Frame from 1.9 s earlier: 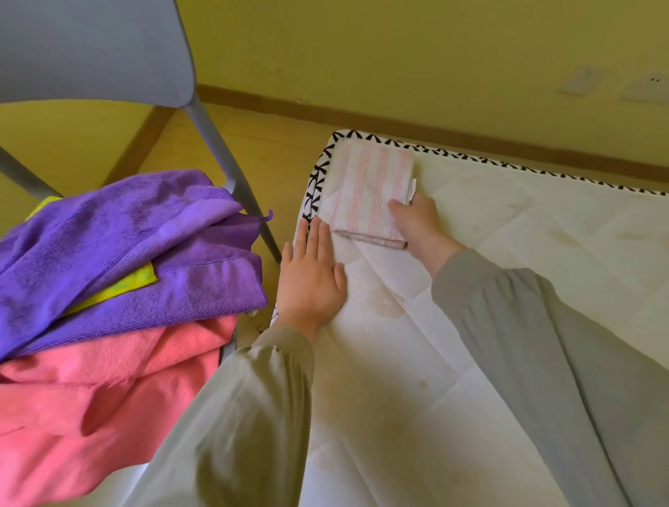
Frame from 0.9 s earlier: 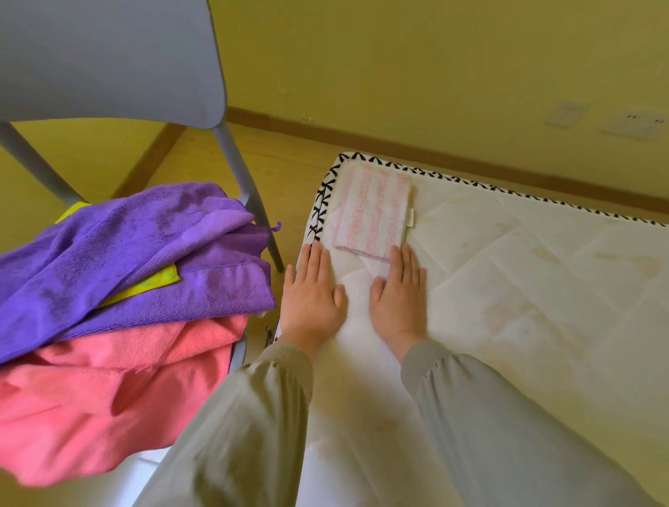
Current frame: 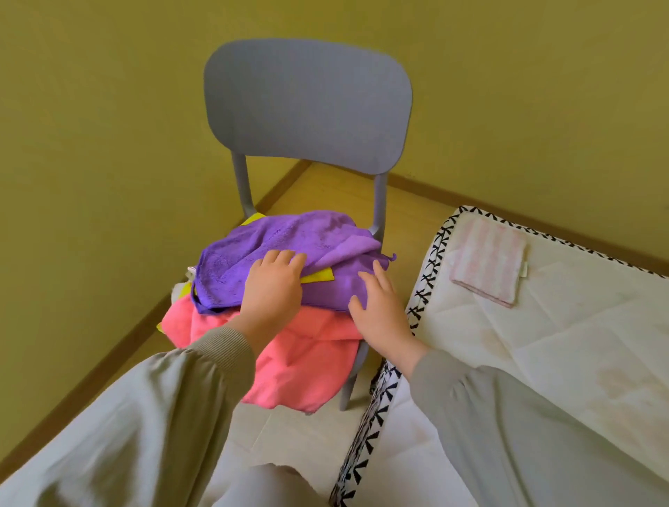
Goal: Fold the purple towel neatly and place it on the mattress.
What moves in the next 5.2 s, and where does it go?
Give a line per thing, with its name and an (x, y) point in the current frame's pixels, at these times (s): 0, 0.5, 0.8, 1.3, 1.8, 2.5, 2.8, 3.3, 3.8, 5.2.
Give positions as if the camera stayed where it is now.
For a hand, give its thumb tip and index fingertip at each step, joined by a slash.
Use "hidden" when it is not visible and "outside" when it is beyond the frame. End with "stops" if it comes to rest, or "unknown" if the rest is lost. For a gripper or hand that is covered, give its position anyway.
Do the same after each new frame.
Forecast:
purple towel: (274, 246) (310, 231) (319, 216) (313, 158) (275, 162) (182, 103) (124, 71) (278, 201) (390, 214) (320, 214)
left hand: (285, 288)/(294, 269) (293, 201)/(307, 198) (284, 126)/(296, 133) (214, 95)/(224, 105) outside unknown
right hand: (352, 295)/(359, 270) (329, 245)/(330, 215) (343, 160)/(343, 178) outside outside unknown

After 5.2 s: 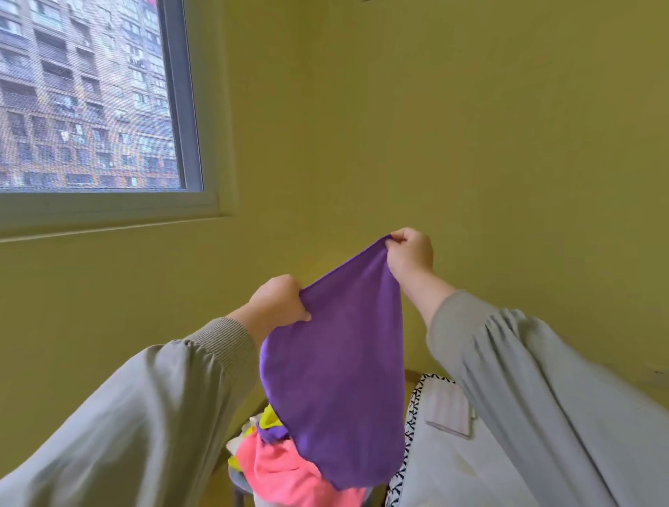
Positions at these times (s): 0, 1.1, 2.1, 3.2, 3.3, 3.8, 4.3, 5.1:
purple towel: (340, 368) (427, 430) (428, 494) (460, 467) (467, 452) outside stops
left hand: (310, 312)/(297, 305) (350, 327)/(346, 330) (358, 469)/(366, 459) (394, 445)/(393, 429) (397, 435)/(402, 423) outside (419, 496)/(406, 469) outside/(429, 494)
right hand: (389, 241)/(383, 240) (516, 323)/(515, 327) (501, 496)/outside (527, 460)/(525, 464) (544, 457)/(543, 459) outside outside (528, 498)/(523, 480)

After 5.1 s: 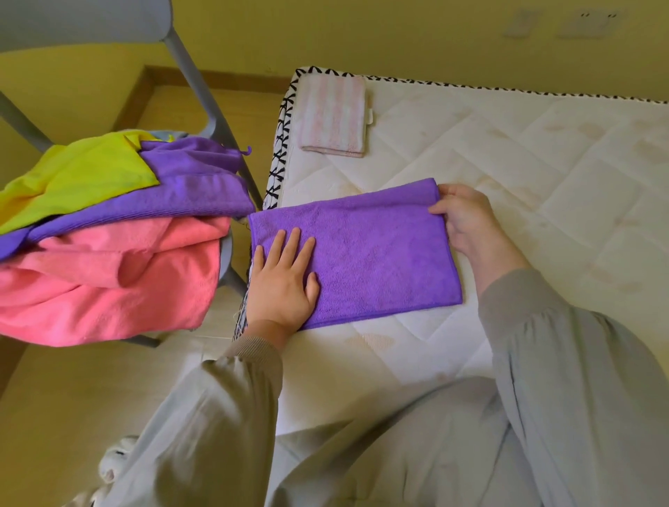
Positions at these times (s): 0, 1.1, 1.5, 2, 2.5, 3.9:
left hand: (312, 273)/(308, 243) (303, 321)/(294, 319) (301, 290)/(308, 298) (311, 255)/(303, 224) (310, 253)/(295, 218) (336, 180)/(336, 178)
right hand: (429, 214)/(427, 195) (374, 317)/(368, 313) (388, 287)/(377, 293) (378, 243)/(387, 215) (380, 216)/(389, 190) (362, 173)/(362, 171)

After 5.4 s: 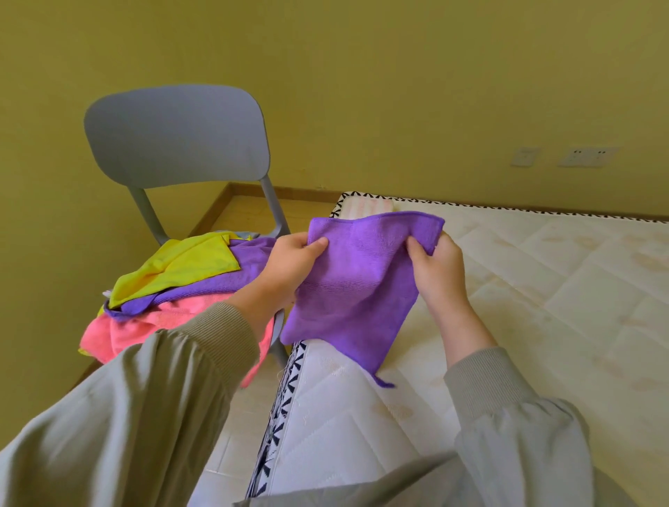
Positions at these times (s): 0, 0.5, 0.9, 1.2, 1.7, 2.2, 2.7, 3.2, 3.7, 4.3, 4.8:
purple towel: (361, 284) (373, 343) (370, 346) (361, 308) (365, 330) (362, 336) (359, 337) (359, 337) (359, 337) (366, 336) (352, 318)
left hand: (323, 240)/(329, 254) (306, 276)/(310, 282) (310, 285)/(320, 287) (310, 261)/(319, 264) (315, 329)/(325, 318) (309, 359)/(319, 350) (340, 330)/(337, 311) (341, 335)/(337, 309) (340, 332)/(325, 304) (339, 334)/(324, 306) (353, 305)/(349, 274)
right hand: (410, 236)/(409, 241) (404, 261)/(408, 274) (403, 281)/(395, 287) (414, 253)/(396, 264) (409, 338)/(407, 322) (413, 361)/(413, 358) (364, 326)/(365, 299) (392, 322)/(405, 294) (363, 332)/(372, 306) (405, 310)/(411, 316) (364, 279)/(364, 272)

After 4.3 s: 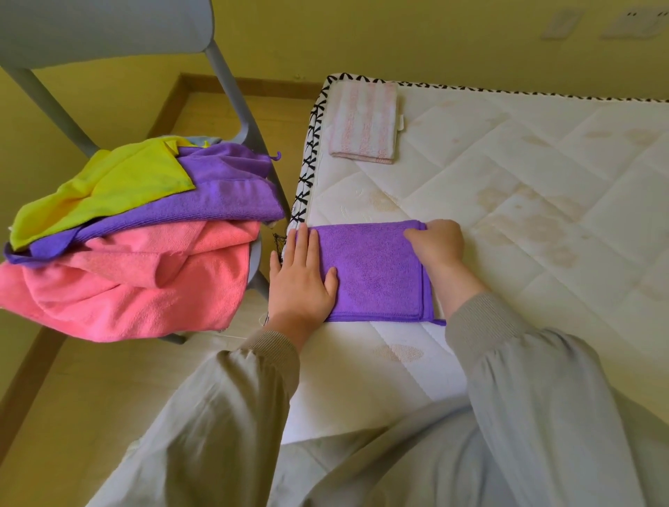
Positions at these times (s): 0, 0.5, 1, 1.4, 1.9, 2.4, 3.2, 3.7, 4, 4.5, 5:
purple towel: (366, 271) (351, 255) (341, 262) (353, 270) (351, 291) (357, 290) (353, 281) (349, 281) (354, 289) (350, 293) (352, 295)
left hand: (332, 267)/(311, 233) (349, 232)/(343, 190) (335, 218)/(341, 217) (316, 244)/(314, 236) (340, 301)/(324, 272) (335, 295)/(317, 253) (312, 268)/(307, 261) (301, 263)/(308, 258) (312, 270)/(305, 265) (303, 291)/(286, 256) (306, 298)/(301, 249)
right hand: (413, 233)/(421, 242) (365, 196)/(365, 187) (426, 218)/(395, 257) (391, 241)/(386, 246) (364, 267)/(369, 274) (381, 250)/(405, 264) (389, 267)/(386, 256) (398, 250)/(380, 242) (378, 266)/(378, 241) (376, 285)/(383, 281) (378, 285)/(387, 282)

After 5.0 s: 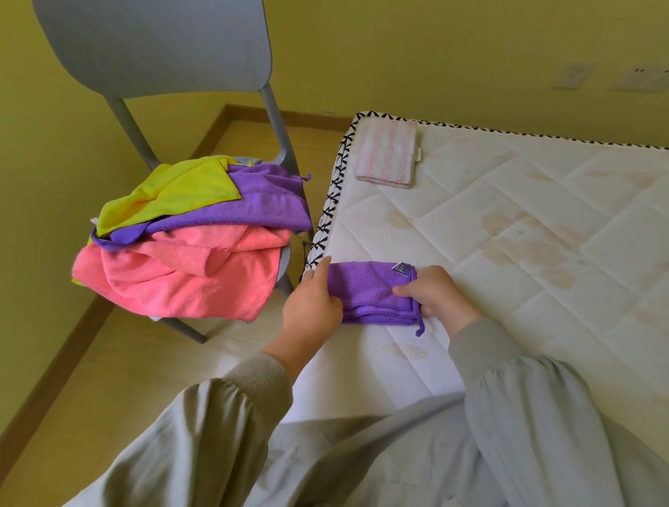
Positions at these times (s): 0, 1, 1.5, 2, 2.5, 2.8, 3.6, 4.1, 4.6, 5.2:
purple towel: (368, 293) (368, 296) (371, 286) (396, 266) (395, 273) (390, 270) (361, 275) (350, 271) (389, 225) (447, 151)
left hand: (327, 296)/(326, 254) (371, 304)/(363, 262) (363, 307)/(353, 263) (304, 293)/(317, 286) (373, 278)/(364, 288) (359, 279)/(359, 281) (324, 296)/(335, 284) (321, 274)/(332, 262) (340, 219)/(329, 194) (379, 215)/(372, 190)
right hand: (391, 291)/(399, 289) (387, 272)/(412, 278) (387, 256)/(399, 265) (367, 308)/(367, 290) (403, 273)/(426, 283) (404, 265)/(440, 238) (401, 283)/(378, 257) (354, 278)/(343, 266) (405, 209)/(410, 222) (457, 143)/(452, 146)

